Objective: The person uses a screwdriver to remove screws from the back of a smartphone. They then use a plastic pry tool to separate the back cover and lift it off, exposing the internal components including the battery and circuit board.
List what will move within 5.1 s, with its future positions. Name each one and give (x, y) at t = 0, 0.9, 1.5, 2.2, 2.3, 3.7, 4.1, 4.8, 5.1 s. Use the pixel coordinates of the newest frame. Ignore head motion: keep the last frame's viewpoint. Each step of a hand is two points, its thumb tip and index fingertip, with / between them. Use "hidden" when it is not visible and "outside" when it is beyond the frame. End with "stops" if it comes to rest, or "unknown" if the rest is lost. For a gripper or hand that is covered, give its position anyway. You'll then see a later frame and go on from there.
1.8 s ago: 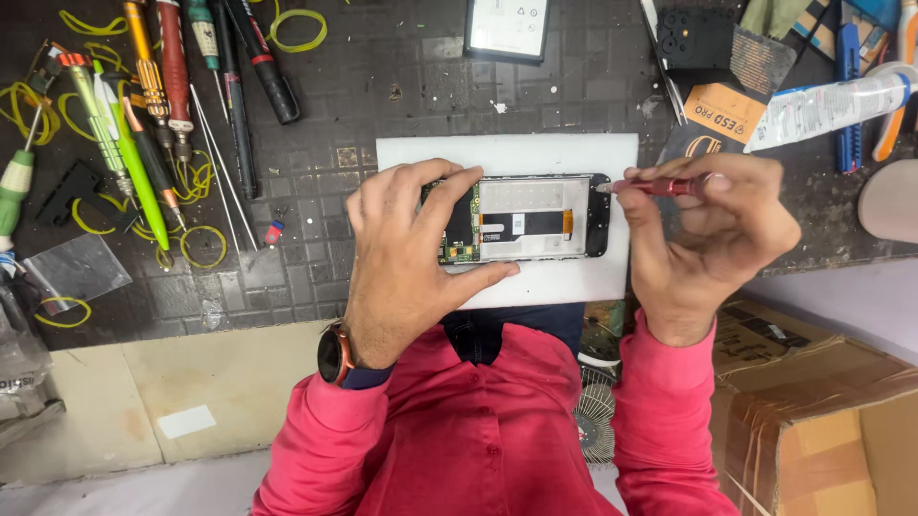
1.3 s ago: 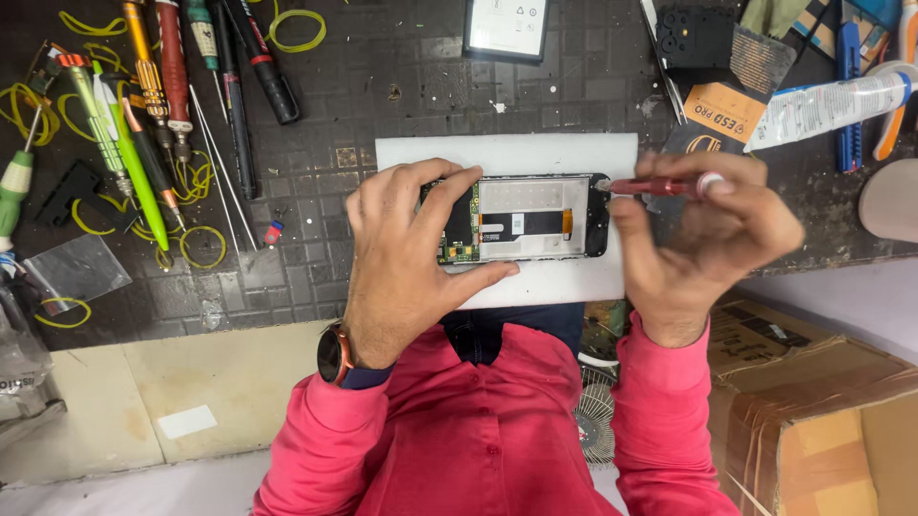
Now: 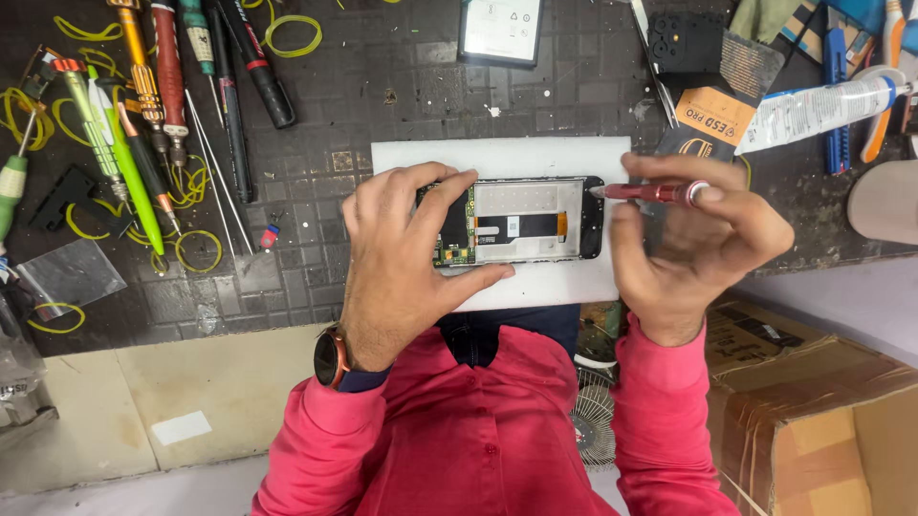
red precision screwdriver with silver cap: (653, 192) (664, 192) (663, 189) (697, 193) (700, 197) (696, 219) (695, 220) (655, 216) (678, 210)
left hand: (506, 272)/(469, 180) (507, 274)/(470, 181) (506, 276)/(469, 181) (506, 273)/(469, 177) (506, 272)/(468, 181) (392, 121)/(389, 123) (417, 147)/(397, 115) (515, 277)/(496, 178) (514, 277)/(494, 178)
right hand: (629, 192)/(712, 200) (628, 182)/(731, 187) (627, 192)/(724, 193) (661, 194)/(789, 185) (662, 195)/(792, 191) (660, 209)/(776, 230) (658, 211)/(772, 234) (634, 206)/(716, 204) (651, 205)/(724, 215)

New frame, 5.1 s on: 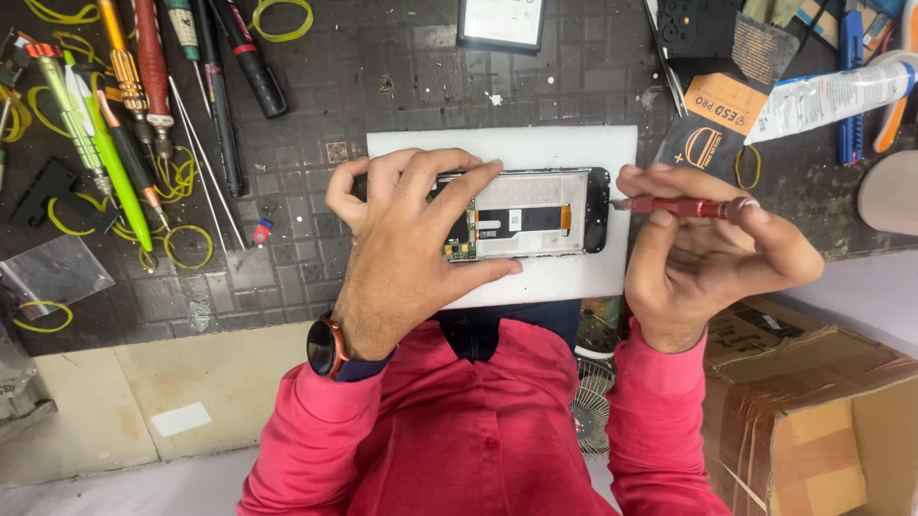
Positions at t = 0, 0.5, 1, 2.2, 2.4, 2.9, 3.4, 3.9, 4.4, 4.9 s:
red precision screwdriver with silver cap: (684, 206) (684, 213) (689, 217) (690, 214) (691, 215) (717, 229) (715, 241) (681, 259) (504, 344) (498, 329)
left hand: (513, 274)/(493, 172) (515, 276)/(492, 175) (517, 275)/(493, 172) (514, 276)/(491, 175) (514, 277)/(491, 176) (548, 271)/(529, 202) (503, 206)/(501, 196) (441, 88)/(412, 75) (157, 156)/(268, 253) (218, 138)/(293, 249)
right hand: (656, 200)/(733, 212) (661, 205)/(750, 225) (655, 201)/(763, 222) (665, 208)/(752, 232) (664, 203)/(757, 229) (688, 230)/(823, 223) (692, 235)/(819, 217) (651, 260)/(700, 213) (433, 397)/(497, 294) (473, 367)/(484, 297)

